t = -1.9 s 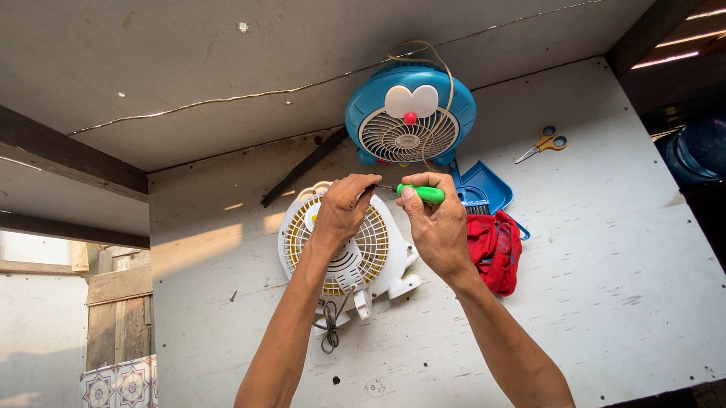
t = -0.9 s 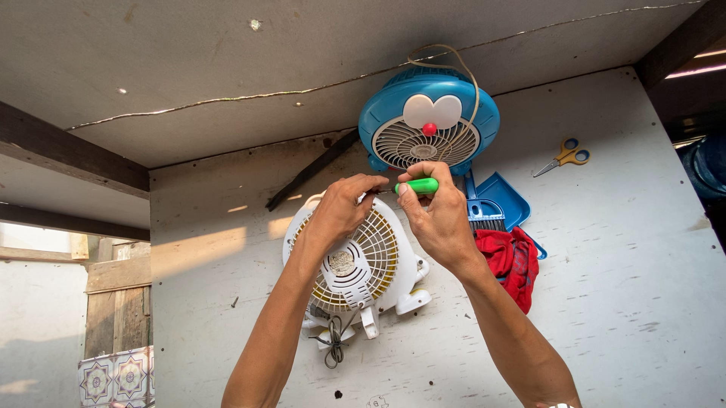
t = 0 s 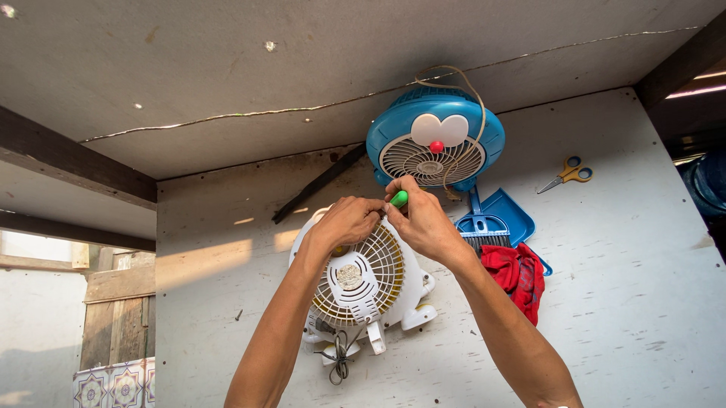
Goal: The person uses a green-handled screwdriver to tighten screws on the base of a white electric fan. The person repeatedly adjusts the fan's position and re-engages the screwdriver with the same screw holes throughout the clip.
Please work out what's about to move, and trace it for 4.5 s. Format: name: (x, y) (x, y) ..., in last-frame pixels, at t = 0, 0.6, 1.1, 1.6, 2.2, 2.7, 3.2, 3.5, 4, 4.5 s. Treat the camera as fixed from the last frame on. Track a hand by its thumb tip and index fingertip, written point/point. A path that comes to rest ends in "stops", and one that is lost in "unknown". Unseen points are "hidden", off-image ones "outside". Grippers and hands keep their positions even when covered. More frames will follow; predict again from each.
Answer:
green-handled screwdriver: (398, 199) (388, 205) (387, 208) (389, 208) (388, 209) (383, 209) (383, 211) (383, 210) (383, 213) (344, 234)
left hand: (373, 214)/(382, 215) (368, 211)/(380, 204) (364, 211)/(371, 206) (366, 206)/(372, 202) (364, 209)/(371, 202) (362, 209)/(369, 209) (365, 209)/(372, 207) (363, 209)/(376, 209) (364, 196)/(374, 190) (314, 231)/(324, 221)
right hand: (385, 206)/(389, 194) (380, 209)/(391, 203) (385, 213)/(384, 197) (382, 212)/(388, 200) (385, 215)/(382, 190) (378, 215)/(375, 196) (376, 215)/(380, 202) (374, 217)/(377, 204) (372, 218)/(376, 204) (337, 238)/(336, 225)

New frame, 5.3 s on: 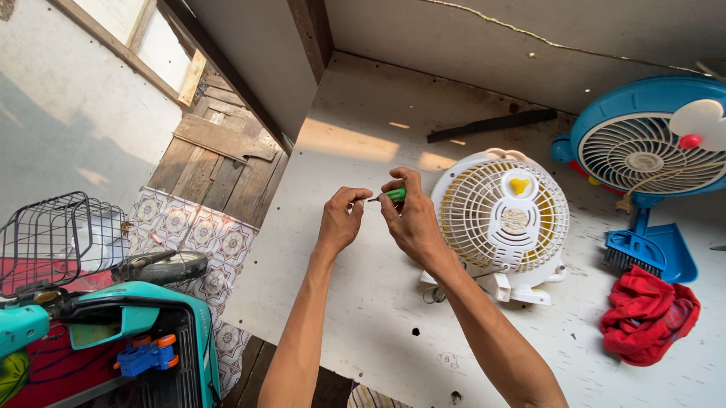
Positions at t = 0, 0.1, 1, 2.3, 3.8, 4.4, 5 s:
green-handled screwdriver: (391, 195) (382, 197) (388, 196) (605, 235) (678, 268) (666, 304) (634, 322)
small dark screw: hidden hidden (369, 197) (526, 211) (583, 247) hidden hidden
left hand: (360, 200)/(369, 194) (352, 207)/(357, 196) (371, 200)/(370, 192) (523, 219)/(533, 209) (579, 255)/(585, 247) (559, 291)/(586, 283) (539, 309)/(562, 302)
right hand: (383, 199)/(395, 172) (375, 201)/(388, 172) (381, 199)/(398, 166) (586, 226)/(652, 205) (652, 258)/(709, 238) (642, 293)/(688, 272) (611, 313)/(644, 294)

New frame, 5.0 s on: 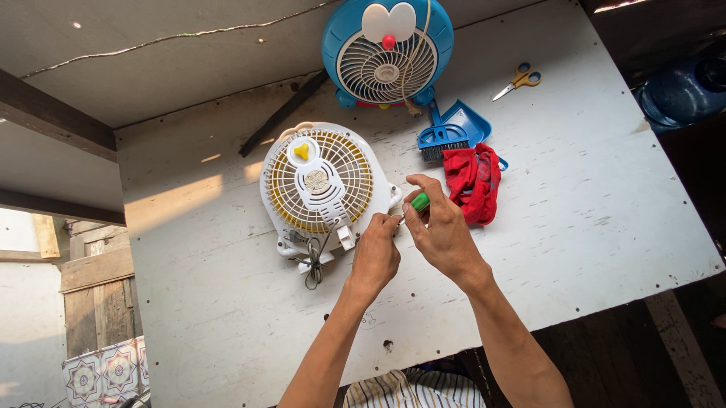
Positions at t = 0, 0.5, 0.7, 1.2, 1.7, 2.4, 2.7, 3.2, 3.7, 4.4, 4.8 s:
green-handled screwdriver: (419, 203) (413, 207) (409, 210) (401, 213) (396, 215) (394, 211) (395, 209) (401, 204) (400, 206) (406, 202) (399, 205)
left hand: (387, 236)/(399, 218) (384, 239)/(396, 216) (382, 240)/(395, 214) (390, 235)/(389, 217) (390, 232)/(390, 217) (389, 226)/(388, 210) (389, 225)/(387, 209) (390, 225)/(387, 208) (394, 221)/(393, 209) (392, 216)/(390, 209) (385, 223)/(381, 205)
right hand: (403, 208)/(409, 178) (399, 212)/(403, 184) (396, 213)/(404, 207) (394, 215)/(406, 208) (389, 220)/(391, 209) (397, 213)/(395, 205) (394, 214)/(394, 201) (394, 208)/(404, 199) (398, 213)/(392, 182) (400, 208)/(397, 174) (392, 214)/(388, 172)

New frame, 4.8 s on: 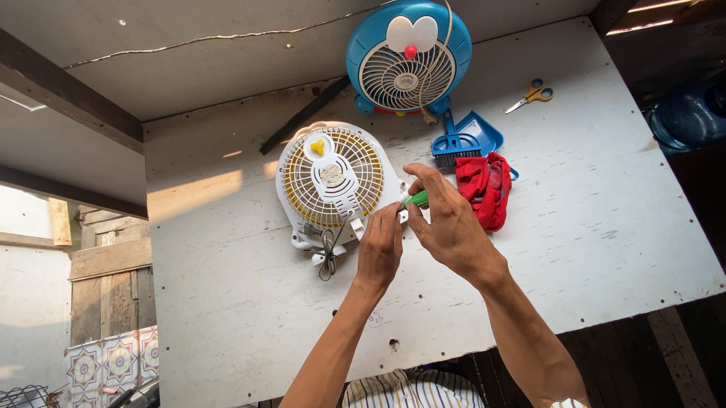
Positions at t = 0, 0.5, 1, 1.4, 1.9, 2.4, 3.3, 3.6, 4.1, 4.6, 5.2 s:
green-handled screwdriver: (416, 199) (370, 203) (343, 229) (348, 237) (346, 234) (350, 241) (373, 252) (369, 252) (357, 247) (356, 245) (352, 240)
left hand: (399, 220)/(397, 202) (351, 226)/(351, 204) (335, 250)/(334, 228) (348, 258)/(342, 235) (351, 261)/(343, 235) (364, 252)/(351, 247) (371, 251)/(362, 249) (363, 254)/(356, 246) (349, 247)/(346, 240) (348, 245)/(346, 237) (347, 252)/(335, 234)
right hand: (409, 208)/(408, 167) (363, 214)/(361, 181) (341, 240)/(336, 223) (349, 247)/(344, 232) (346, 242)/(341, 229) (348, 249)/(345, 237) (370, 259)/(370, 251) (368, 260)/(366, 250) (359, 254)/(354, 244) (356, 253)/(351, 241) (351, 249)/(348, 238)

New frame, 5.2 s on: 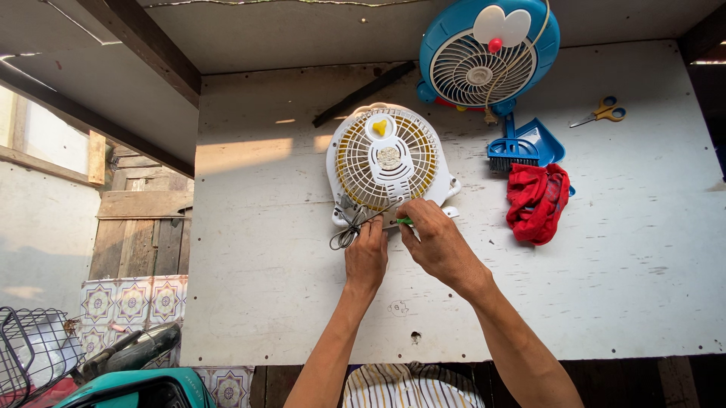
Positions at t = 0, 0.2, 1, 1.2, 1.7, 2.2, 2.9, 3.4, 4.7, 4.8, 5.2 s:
green-handled screwdriver: (404, 221) (400, 222) (404, 211) (409, 210) (418, 200) (418, 197) (418, 195) (420, 197) (414, 201) stops
left hand: (385, 236)/(378, 215) (385, 239)/(375, 218) (371, 240)/(369, 226) (372, 240)/(370, 230) (369, 238)/(386, 200) (366, 238)/(389, 206) (373, 236)/(378, 216) stops
right hand: (401, 231)/(400, 219) (398, 230)/(397, 219) (405, 218)/(407, 210) (409, 216)/(408, 199) (406, 201)/(416, 191) (405, 199)/(418, 191) (407, 200)/(417, 184) (408, 202)/(420, 197) (406, 208)/(416, 192) (409, 209)/(414, 195) (406, 206)/(419, 197)

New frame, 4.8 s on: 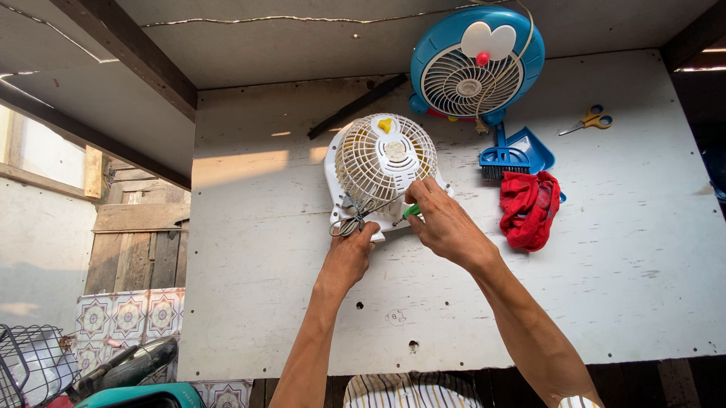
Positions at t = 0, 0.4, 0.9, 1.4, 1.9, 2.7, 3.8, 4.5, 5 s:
green-handled screwdriver: (411, 212) (412, 213) (412, 213) (412, 215) (410, 214) (409, 214) (407, 215) (394, 229) (390, 232)
left hand: (372, 247)/(374, 231) (372, 246)/(374, 230) (373, 246)/(375, 231) (372, 246)/(374, 232) (373, 246)/(375, 232) (372, 248)/(374, 233) (370, 248)/(377, 233) (362, 255)/(371, 235) (366, 257)/(356, 235)
right hand: (406, 219)/(410, 205) (402, 217)/(415, 207) (401, 214)/(415, 211) (405, 222)/(411, 215) (407, 221)/(410, 210) (407, 221)/(412, 214) (402, 219)/(410, 214) (392, 233)/(396, 226) (391, 237)/(395, 229)

